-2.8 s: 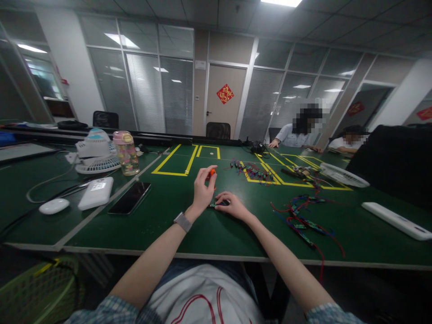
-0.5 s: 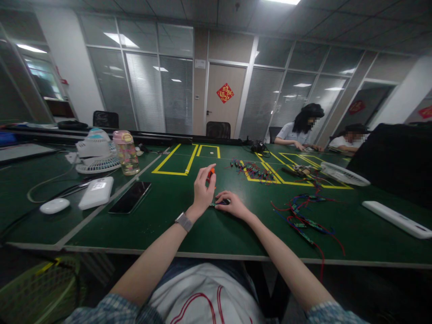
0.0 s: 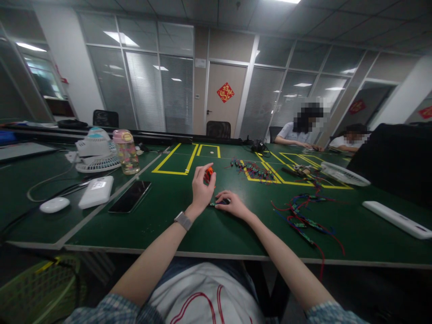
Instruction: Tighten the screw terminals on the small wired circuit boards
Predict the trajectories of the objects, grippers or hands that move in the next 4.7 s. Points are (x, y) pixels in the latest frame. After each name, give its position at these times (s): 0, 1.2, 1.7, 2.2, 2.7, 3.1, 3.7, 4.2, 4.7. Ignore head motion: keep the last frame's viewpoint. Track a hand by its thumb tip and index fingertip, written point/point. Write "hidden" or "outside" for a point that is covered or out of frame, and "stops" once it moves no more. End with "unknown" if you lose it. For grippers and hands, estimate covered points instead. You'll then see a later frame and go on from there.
orange-handled screwdriver: (209, 174) (213, 176) (210, 177) (212, 176) (217, 177) stops
left hand: (213, 173)/(213, 165) (211, 173)/(215, 166) (213, 173)/(216, 169) (215, 173)/(218, 169) (221, 180)/(221, 165) stops

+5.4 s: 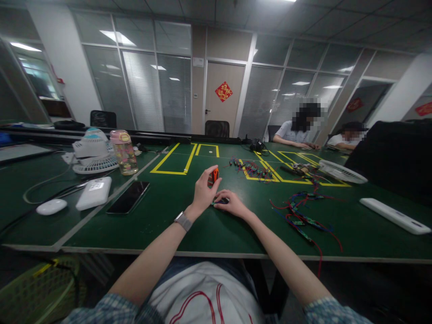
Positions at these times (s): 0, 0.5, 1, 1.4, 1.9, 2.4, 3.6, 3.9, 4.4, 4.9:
orange-handled screwdriver: (214, 176) (213, 175) (210, 172) (211, 173) (214, 175) (218, 178) (210, 175) (213, 188) (210, 195) (207, 191)
left hand: (220, 180)/(216, 167) (218, 178)/(214, 165) (216, 176)/(210, 164) (218, 178)/(211, 166) (220, 179)/(214, 168) (223, 182)/(218, 170) (215, 177)/(212, 164) (221, 194)/(215, 194) (214, 206)/(210, 202) (208, 199)/(207, 194)
right hand: (214, 206)/(215, 204) (214, 207)/(214, 203) (225, 197)/(216, 199) (226, 199)/(217, 200) (224, 206)/(218, 202) (222, 207)/(219, 203) stops

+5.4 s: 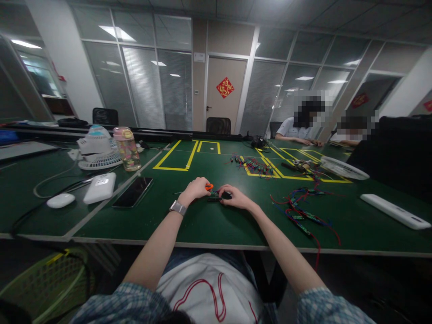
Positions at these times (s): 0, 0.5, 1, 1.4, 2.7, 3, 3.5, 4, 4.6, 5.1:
orange-handled screwdriver: (209, 187) (210, 186) (210, 190) (210, 190) (215, 162) (222, 157) (227, 145) (223, 145) (221, 146) (222, 151)
small green wired circuit board with black terminal: (217, 195) (218, 194) (219, 197) (219, 196) (219, 193) hidden hidden hidden hidden (245, 180)
left hand: (210, 195)/(209, 189) (213, 195)/(211, 192) (213, 200)/(212, 197) (213, 200)/(212, 197) (213, 165)/(213, 164) (224, 160)/(222, 158) (229, 147)/(229, 146) (225, 146)/(226, 146) (223, 148)/(224, 147) (224, 153)/(224, 153)
right hand: (222, 202)/(220, 198) (222, 202)/(218, 188) (221, 201)/(219, 198) (222, 200)/(220, 197) (219, 196)/(216, 193) (220, 197)/(220, 196) (308, 172)/(307, 171) (305, 174)/(300, 173) (301, 167)/(297, 169) (247, 181)/(239, 173)

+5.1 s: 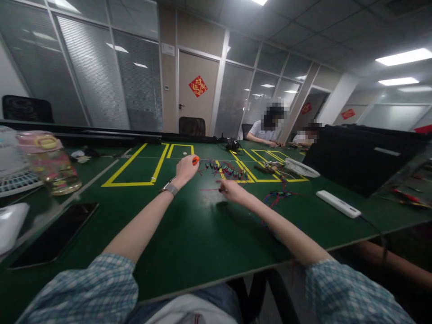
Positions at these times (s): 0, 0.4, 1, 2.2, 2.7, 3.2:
orange-handled screwdriver: (195, 160) (182, 165) (183, 169) (198, 162) (203, 164) (204, 162)
small green wired circuit board with black terminal: (221, 190) (201, 212) (201, 213) hidden (283, 178) (284, 178)
left hand: (198, 162)/(198, 161) (189, 162)/(186, 169) (190, 166)/(187, 174) (208, 161)/(202, 165) (213, 163)/(208, 166) (214, 161)/(209, 166)
right hand: (224, 191)/(215, 183) (200, 221)/(196, 201) (201, 218)/(200, 213) unknown

